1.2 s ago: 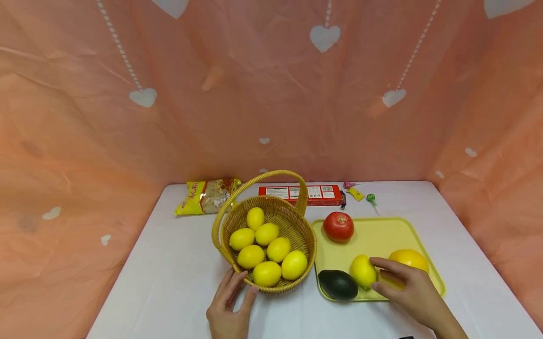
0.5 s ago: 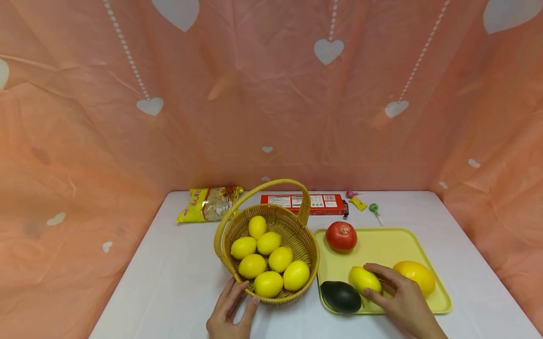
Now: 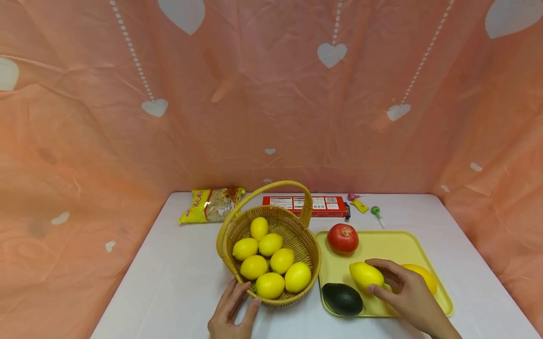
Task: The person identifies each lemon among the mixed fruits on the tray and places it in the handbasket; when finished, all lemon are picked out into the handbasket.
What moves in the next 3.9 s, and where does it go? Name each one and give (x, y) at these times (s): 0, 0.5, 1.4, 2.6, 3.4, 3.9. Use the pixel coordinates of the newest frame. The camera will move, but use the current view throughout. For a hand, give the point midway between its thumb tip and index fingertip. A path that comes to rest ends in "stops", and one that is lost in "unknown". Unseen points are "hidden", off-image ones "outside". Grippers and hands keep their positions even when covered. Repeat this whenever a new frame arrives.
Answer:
yellow lemon: (367, 276) (348, 247) (307, 251) (303, 251) stops
right hand: (361, 273) (346, 245) (300, 248) (300, 242) (290, 245) (294, 241)

